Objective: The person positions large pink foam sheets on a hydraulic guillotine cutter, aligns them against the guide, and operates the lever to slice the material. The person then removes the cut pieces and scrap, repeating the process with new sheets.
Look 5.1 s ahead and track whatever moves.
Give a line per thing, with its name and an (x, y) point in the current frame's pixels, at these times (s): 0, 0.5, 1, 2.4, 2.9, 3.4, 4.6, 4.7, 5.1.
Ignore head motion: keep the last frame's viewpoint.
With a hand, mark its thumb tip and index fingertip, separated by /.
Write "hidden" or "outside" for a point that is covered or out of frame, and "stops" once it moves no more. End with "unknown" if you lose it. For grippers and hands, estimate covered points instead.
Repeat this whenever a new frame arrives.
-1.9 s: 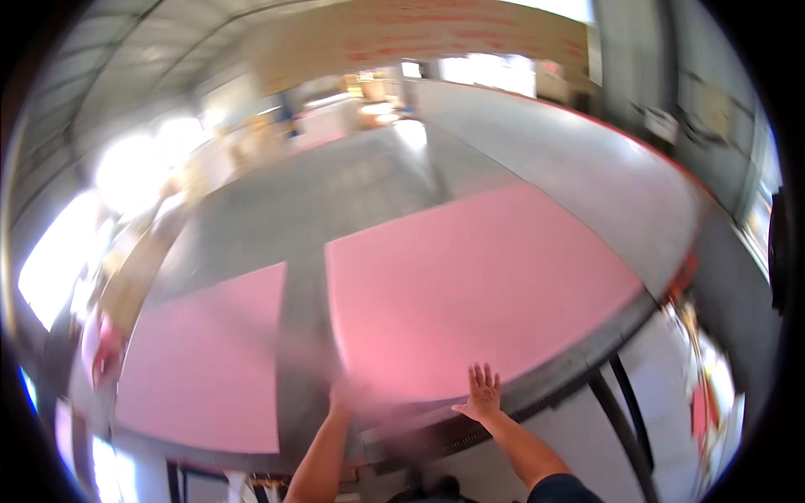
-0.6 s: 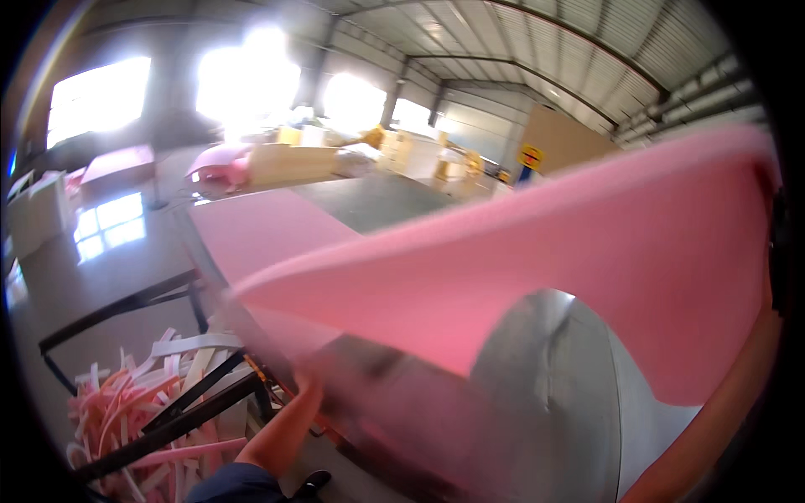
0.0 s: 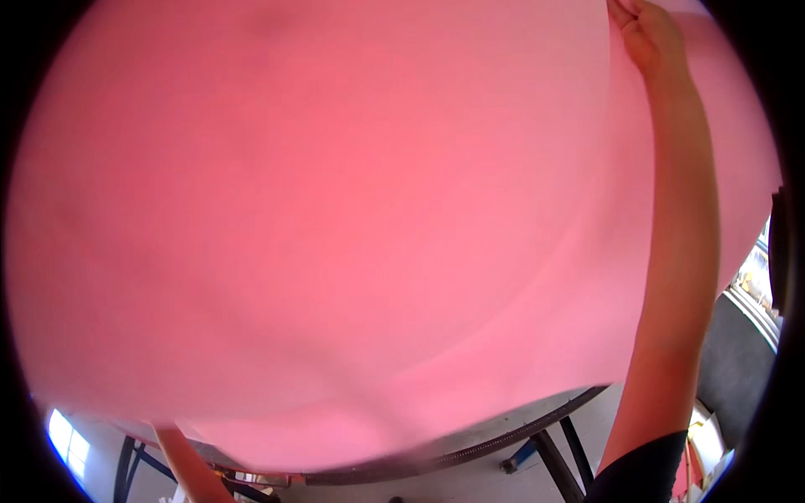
large pink foam sheet: (365, 214) (408, 289) (394, 380) stops
metal guide fence with red trim: (584, 261) (584, 261) (584, 261) (619, 270) hidden hidden (583, 221) (566, 219) (573, 231)
metal handwheel: hidden hidden (605, 334) (652, 330) (651, 336) (648, 341) (640, 360) stops
left hand: (139, 364)/(133, 361) (175, 334)/(159, 348) (256, 331)/(236, 325) (670, 227)/(665, 232) unknown
right hand: (626, 31)/(621, 22) (460, 109)/(461, 107) (440, 341)/(451, 327) (650, 355)/(646, 365) (651, 355)/(646, 366) (652, 354)/(653, 363) (662, 338)/(660, 339) (652, 352)/(651, 355) (551, 414)/(551, 417)

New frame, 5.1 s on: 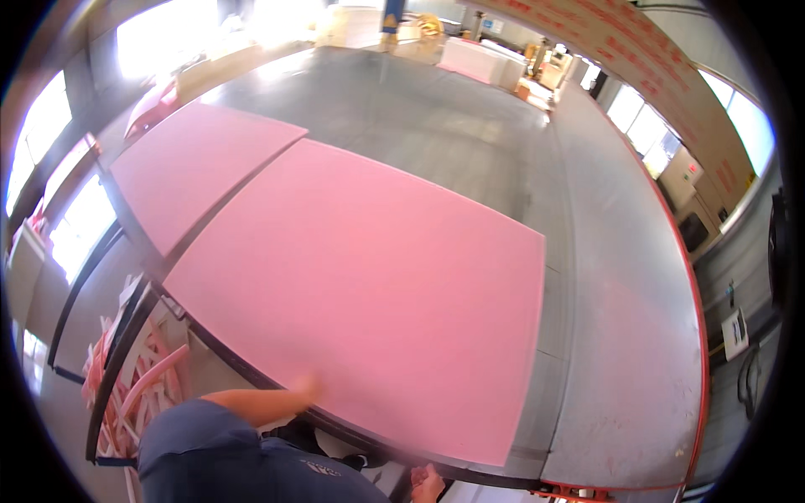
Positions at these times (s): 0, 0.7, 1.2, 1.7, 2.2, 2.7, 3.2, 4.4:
large pink foam sheet: (377, 289) (378, 273) (413, 264) (425, 295) (421, 301) (422, 305) (406, 296) (419, 294)
left hand: (333, 389)/(326, 378) (195, 232)/(201, 233) (256, 278)/(260, 277) (258, 289)/(261, 291) (259, 296)/(263, 297) (260, 302)/(264, 304) (276, 335)/(276, 338) (220, 294)/(217, 295)
right hand: (432, 467)/(430, 467) (522, 377)/(527, 375) (490, 416)/(490, 417) (488, 415)/(489, 417) (486, 421)/(487, 423) (485, 426)/(489, 428) (486, 430)/(481, 433) (413, 400)/(433, 399)

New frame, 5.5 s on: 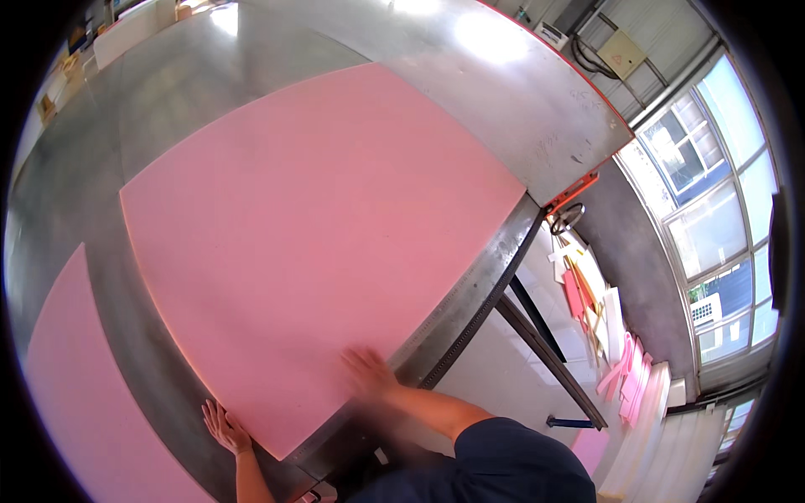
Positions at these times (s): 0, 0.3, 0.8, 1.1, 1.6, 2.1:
large pink foam sheet: (314, 239) (277, 231) (268, 242) (268, 248) (263, 259) (255, 261)
left hand: (226, 412)/(217, 402) (229, 398)/(218, 387) (227, 400)/(216, 389) (226, 400)/(216, 390) (226, 397)/(216, 387) (218, 391)/(210, 382)
right hand: (349, 385)/(345, 360) (353, 376)/(351, 350) (352, 371)/(346, 344) (352, 371)/(348, 344) (353, 368)/(348, 342) (344, 369)/(339, 343)

